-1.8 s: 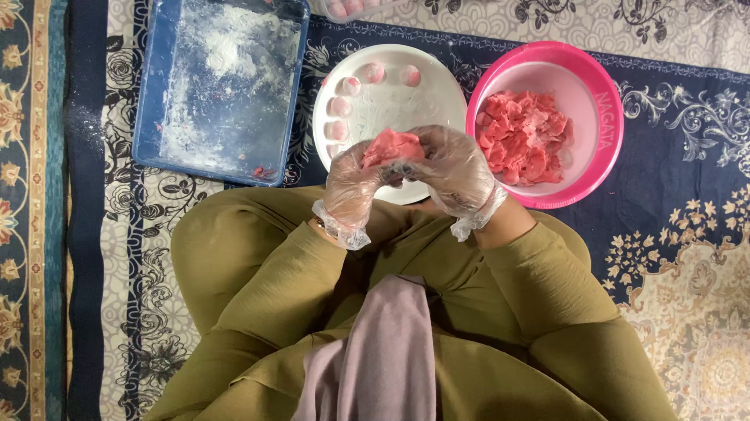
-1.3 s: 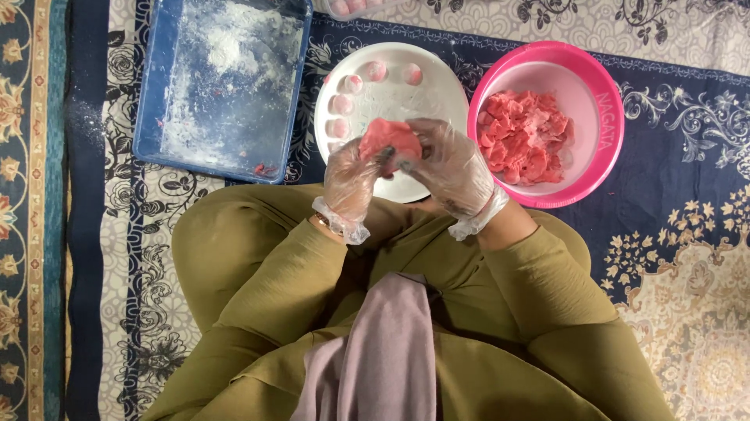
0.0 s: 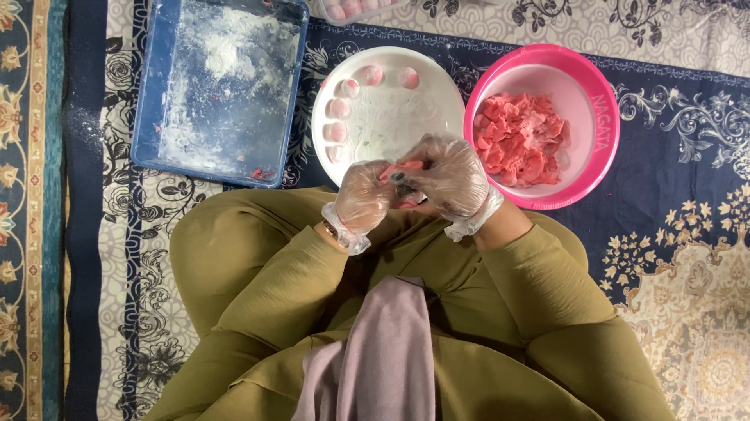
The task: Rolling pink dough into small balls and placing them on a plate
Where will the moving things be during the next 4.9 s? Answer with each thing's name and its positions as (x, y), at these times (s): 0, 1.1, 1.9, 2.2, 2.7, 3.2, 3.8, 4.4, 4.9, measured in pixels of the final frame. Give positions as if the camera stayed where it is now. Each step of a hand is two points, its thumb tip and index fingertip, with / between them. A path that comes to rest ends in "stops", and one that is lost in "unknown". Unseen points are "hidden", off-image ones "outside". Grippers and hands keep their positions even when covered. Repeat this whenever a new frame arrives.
piece of pink dough: (403, 178) (385, 160) (407, 154) (395, 158) (391, 154) (410, 157) (401, 169) (387, 177) (391, 152)
left hand: (404, 186)/(409, 185) (389, 153)/(394, 150) (395, 161)/(400, 158) (382, 172)/(386, 168) (403, 156)/(397, 145) (396, 153)/(393, 132) (396, 151)/(396, 161) (400, 166)/(385, 169) (407, 162)/(397, 135)
right hand: (392, 180)/(391, 165) (393, 154)/(403, 120) (422, 138)/(427, 138) (401, 163)/(405, 162) (394, 170)/(403, 135) (393, 168)/(396, 139) (396, 168)/(389, 160) (394, 173)/(399, 169) (402, 160)/(392, 142)

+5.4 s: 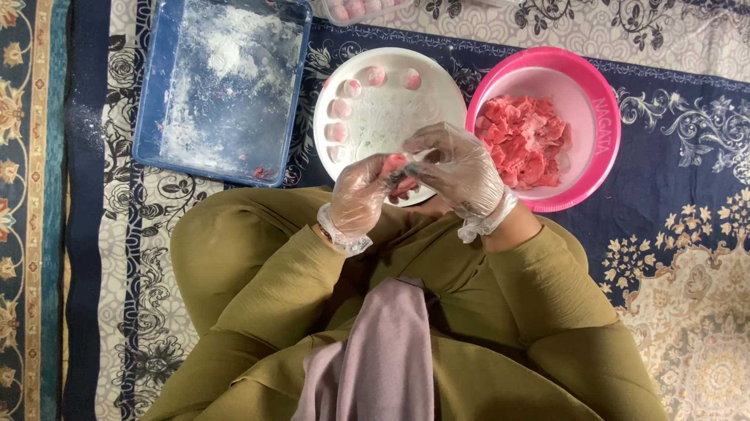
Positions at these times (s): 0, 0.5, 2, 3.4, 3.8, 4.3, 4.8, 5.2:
piece of pink dough: (400, 173) (407, 171) (394, 158) (393, 168) (399, 180) (397, 164) (391, 170) (401, 176)
left hand: (398, 156)/(409, 172) (425, 176)/(423, 177) (397, 154)/(400, 154) (395, 161)/(393, 153) (408, 182)/(410, 172) (384, 170)/(391, 159) (397, 164)/(396, 156) (405, 178)/(410, 168)
right hand: (400, 172)/(405, 149) (398, 171)/(396, 163) (403, 158)/(408, 156) (412, 161)/(401, 147) (394, 192)/(397, 172) (409, 165)/(403, 161) (397, 184)/(391, 147) (381, 201)/(389, 162)

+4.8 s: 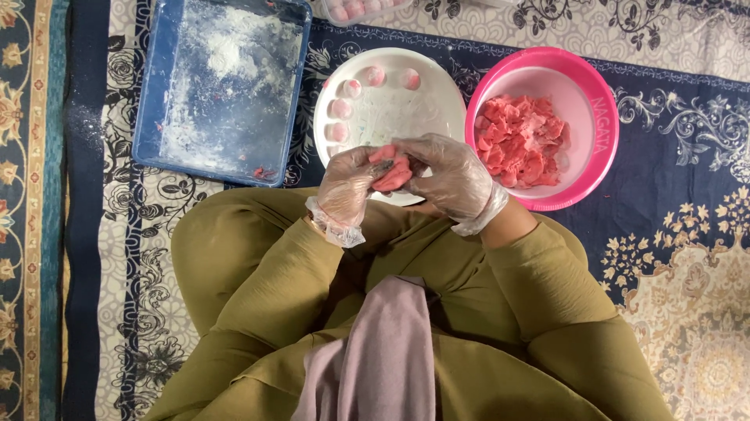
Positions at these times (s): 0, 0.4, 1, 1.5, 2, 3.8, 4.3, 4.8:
left hand: (397, 162)/(396, 155) (405, 176)/(410, 166) (403, 173)/(406, 161) (403, 166)/(407, 150) (392, 164)/(395, 155) (402, 173)/(402, 174) (384, 145)/(382, 160) (343, 130)/(376, 141)
right hand: (398, 182)/(392, 145) (382, 199)/(390, 159) (402, 172)/(396, 165) (402, 170)/(408, 151) (394, 169)/(384, 132) (429, 158)/(428, 170) (398, 149)/(393, 115) (362, 181)/(346, 146)

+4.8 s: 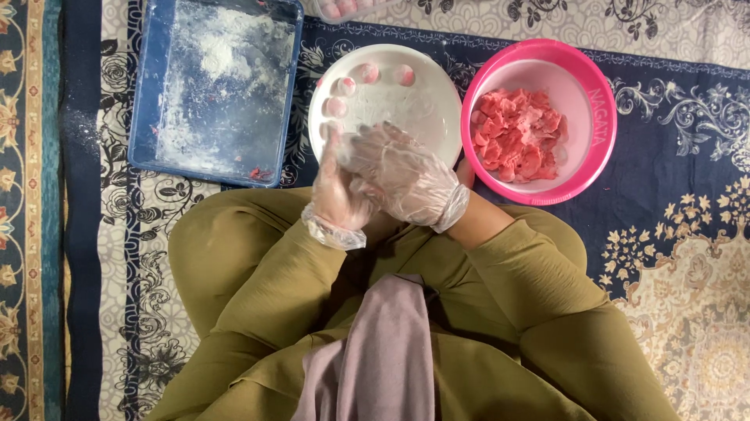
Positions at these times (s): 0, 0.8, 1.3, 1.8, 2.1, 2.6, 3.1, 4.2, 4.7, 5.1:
left hand: (335, 130)/(368, 141) (316, 131)/(390, 118) (330, 212)/(336, 142) (343, 167)/(351, 172) (294, 123)/(356, 160) (283, 127)/(378, 113) (313, 124)/(399, 124) (298, 172)/(350, 112) (261, 167)/(320, 114) (322, 140)/(401, 142)
right hand: (357, 181)/(339, 146) (340, 196)/(329, 153) (358, 145)/(382, 106) (356, 190)/(366, 134) (350, 203)/(359, 138) (335, 251)/(329, 160) (333, 248)/(325, 169) (335, 251)/(329, 164) (342, 254)/(336, 164) (325, 233)/(334, 152)

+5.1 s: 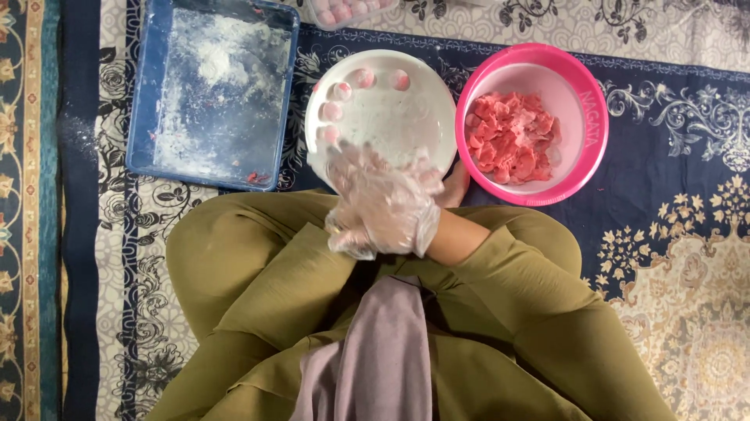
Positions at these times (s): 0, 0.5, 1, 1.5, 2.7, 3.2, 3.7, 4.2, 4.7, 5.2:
piece of pink dough: hidden hidden hidden (401, 153) (380, 116) (350, 123) hidden hidden hidden hidden
left hand: (320, 142)/(398, 143) (315, 223)/(319, 146) (360, 180)/(375, 141) (254, 102)/(289, 81) (292, 112)/(312, 101) (300, 117)/(315, 103) (304, 120)/(312, 107) stops
right hand: (322, 234)/(332, 154) (336, 227)/(344, 142) (341, 232)/(334, 181) (397, 165)/(396, 148) (381, 132)/(394, 112) (338, 142)/(350, 116) (375, 139)/(392, 137) (366, 139)/(363, 140) (379, 126)/(398, 116) (381, 149)/(389, 131)

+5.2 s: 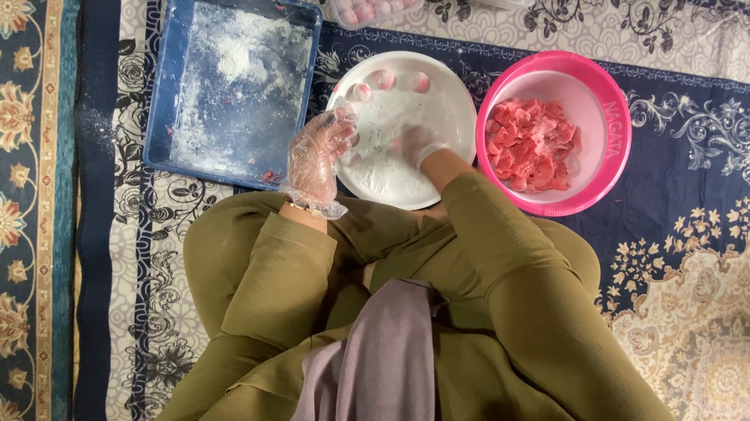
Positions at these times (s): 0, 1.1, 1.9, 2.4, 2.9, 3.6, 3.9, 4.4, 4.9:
piece of pink dough: hidden hidden (417, 159) hidden hidden hidden (378, 182) stops
left hand: (329, 125)/(335, 113) (333, 123)/(345, 114) (399, 157)/(404, 140) (383, 149)/(387, 138) (373, 116)/(414, 111) (316, 118)/(336, 109) (338, 120)/(344, 112) (367, 127)/(370, 127) (378, 127)/(376, 127)
right hand: (396, 154)/(404, 135) (386, 161)/(407, 139) (404, 173)/(404, 155) (401, 140)/(400, 120) (384, 166)/(364, 123) (398, 180)/(402, 180) (379, 182)/(380, 175) (517, 122)/(528, 124) (527, 143)/(535, 117)

